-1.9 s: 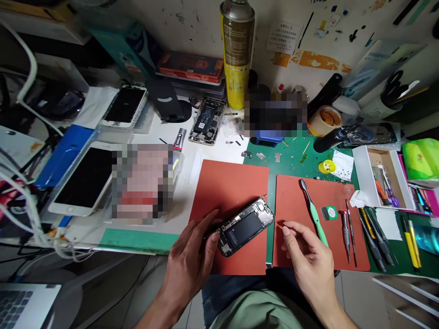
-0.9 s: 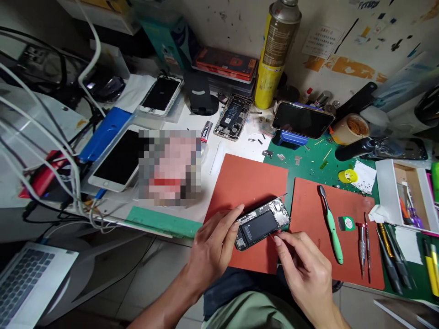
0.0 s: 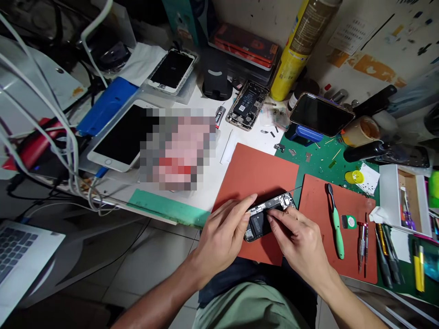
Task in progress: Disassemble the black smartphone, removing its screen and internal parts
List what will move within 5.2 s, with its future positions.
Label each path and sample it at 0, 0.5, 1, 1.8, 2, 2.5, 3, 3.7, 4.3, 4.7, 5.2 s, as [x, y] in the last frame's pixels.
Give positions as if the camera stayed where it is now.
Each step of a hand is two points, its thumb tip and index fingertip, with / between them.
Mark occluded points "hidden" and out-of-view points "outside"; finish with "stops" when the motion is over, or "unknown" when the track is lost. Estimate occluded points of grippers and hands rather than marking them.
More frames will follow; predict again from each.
right hand: [273, 219]/[264, 213] [268, 215]/[259, 210] [277, 214]/[279, 225] [271, 214]/[260, 211] [271, 215]/[261, 211] [273, 214]/[266, 212] [271, 217]/[263, 212] [268, 211]/[262, 215] [273, 216]/[264, 214] [269, 216]/[270, 223] [267, 227]/[268, 227]

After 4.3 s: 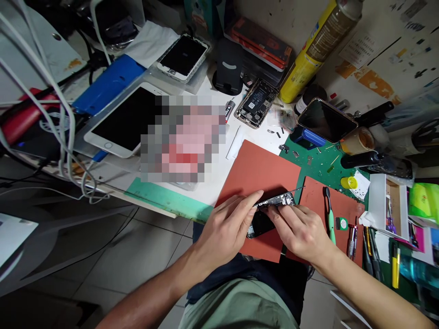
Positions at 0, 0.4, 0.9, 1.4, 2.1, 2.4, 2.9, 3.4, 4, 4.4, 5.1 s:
black smartphone screen assembly: [265, 196] [264, 197] [264, 197] [264, 197] [262, 196] [262, 196] [268, 186] [263, 177] [256, 165] [274, 191] [291, 266]
left hand: [250, 210]/[266, 192] [250, 211]/[266, 193] [250, 210]/[264, 194] [251, 210]/[264, 194] [251, 211]/[263, 194] [251, 209]/[260, 200] [244, 194]/[247, 194] unknown
right hand: [277, 214]/[267, 211] [273, 214]/[273, 221] [270, 224]/[271, 224] [275, 218]/[279, 223] [271, 226]/[277, 230] [274, 234]/[271, 229] [283, 244]/[277, 237] [282, 217]/[270, 207] [315, 242]/[295, 239] [330, 237]/[297, 221] [351, 257]/[319, 254]

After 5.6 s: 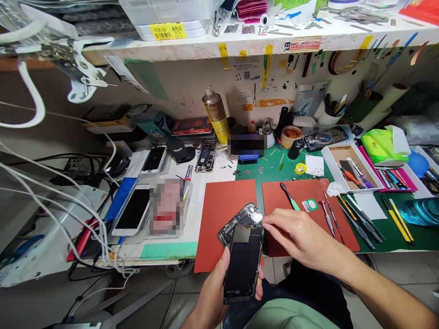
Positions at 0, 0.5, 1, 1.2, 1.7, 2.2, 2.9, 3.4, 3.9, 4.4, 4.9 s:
black smartphone screen assembly: [244, 262] [246, 264] [264, 282] [279, 299] [287, 303] [282, 297] [286, 296] [295, 301] [294, 298] [284, 288] [290, 294]
left hand: [229, 247]/[264, 272] [231, 246]/[266, 276] [249, 258]/[285, 297] [264, 269]/outside [278, 273]/outside [270, 269]/[300, 321] [277, 264]/[305, 323] [288, 271]/[310, 328] [291, 270]/[304, 318] [273, 259]/[304, 317] [278, 268]/[311, 312]
right hand: [268, 226]/[263, 234] [287, 229]/[286, 240] [387, 290]/[380, 285] [326, 262]/[312, 245] [323, 266]/[305, 251] [324, 259]/[308, 239] [418, 296]/[393, 281] [330, 265]/[313, 242] [336, 271]/[306, 250] [360, 269]/[339, 245] [372, 282]/[353, 269]

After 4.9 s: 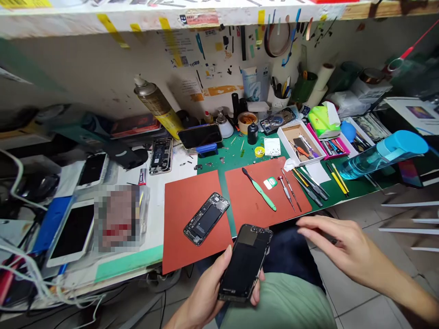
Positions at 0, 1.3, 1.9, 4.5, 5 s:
black smartphone screen assembly: [246, 263] [245, 262] [239, 257] hidden [244, 265]
left hand: [233, 245]/[265, 271] [234, 240]/[265, 278] [230, 236]/[259, 265] unknown
right hand: [309, 232]/[297, 226] [275, 224]/[260, 203] [348, 231]/[338, 225] [346, 225]/[338, 221] [315, 183]/[317, 187]

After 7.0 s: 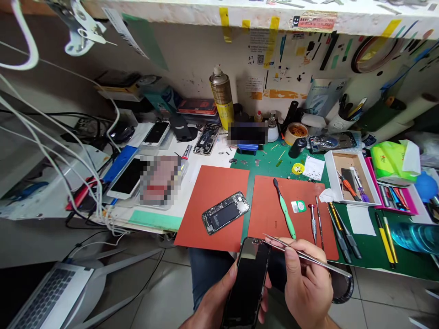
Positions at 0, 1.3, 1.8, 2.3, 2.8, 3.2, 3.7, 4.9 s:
black smartphone screen assembly: [247, 283] [249, 277] [250, 276] [251, 274] [252, 275] [252, 273] stops
metal tweezers: [307, 257] [305, 252] [306, 255] [306, 252] [306, 254] [303, 250] [304, 246] [304, 246]
left hand: [236, 259]/[270, 285] [239, 252]/[272, 283] [240, 251]/[273, 281] [241, 249]/[274, 285] [241, 251]/[274, 280] [242, 246]/[275, 286] [243, 249]/[273, 276] [244, 249]/[272, 273]
right hand: [288, 250]/[288, 247] [290, 250]/[290, 242] [291, 251]/[293, 243] [293, 249]/[292, 241] [293, 248]/[292, 240] [290, 246]/[290, 239] [293, 244]/[292, 237] [294, 242]/[293, 236]

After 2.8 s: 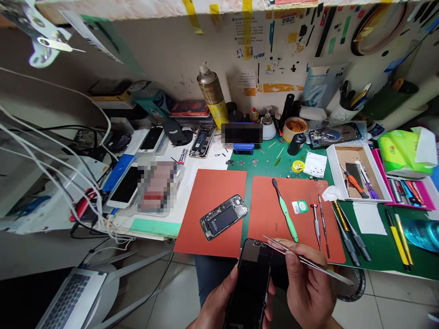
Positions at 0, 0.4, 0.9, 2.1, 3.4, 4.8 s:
metal tweezers: [308, 260] [305, 256] [307, 250] [307, 250] [307, 255] [305, 247]
left hand: [237, 260]/[274, 290] [238, 257]/[274, 298] [239, 259]/[273, 286] [239, 259]/[272, 283] [240, 257]/[273, 287] [239, 259]/[271, 279]
right hand: [292, 258]/[290, 250] [288, 255]/[287, 248] [293, 251]/[290, 244] [293, 250]/[292, 243] [292, 254]/[291, 244] [292, 248]/[289, 241]

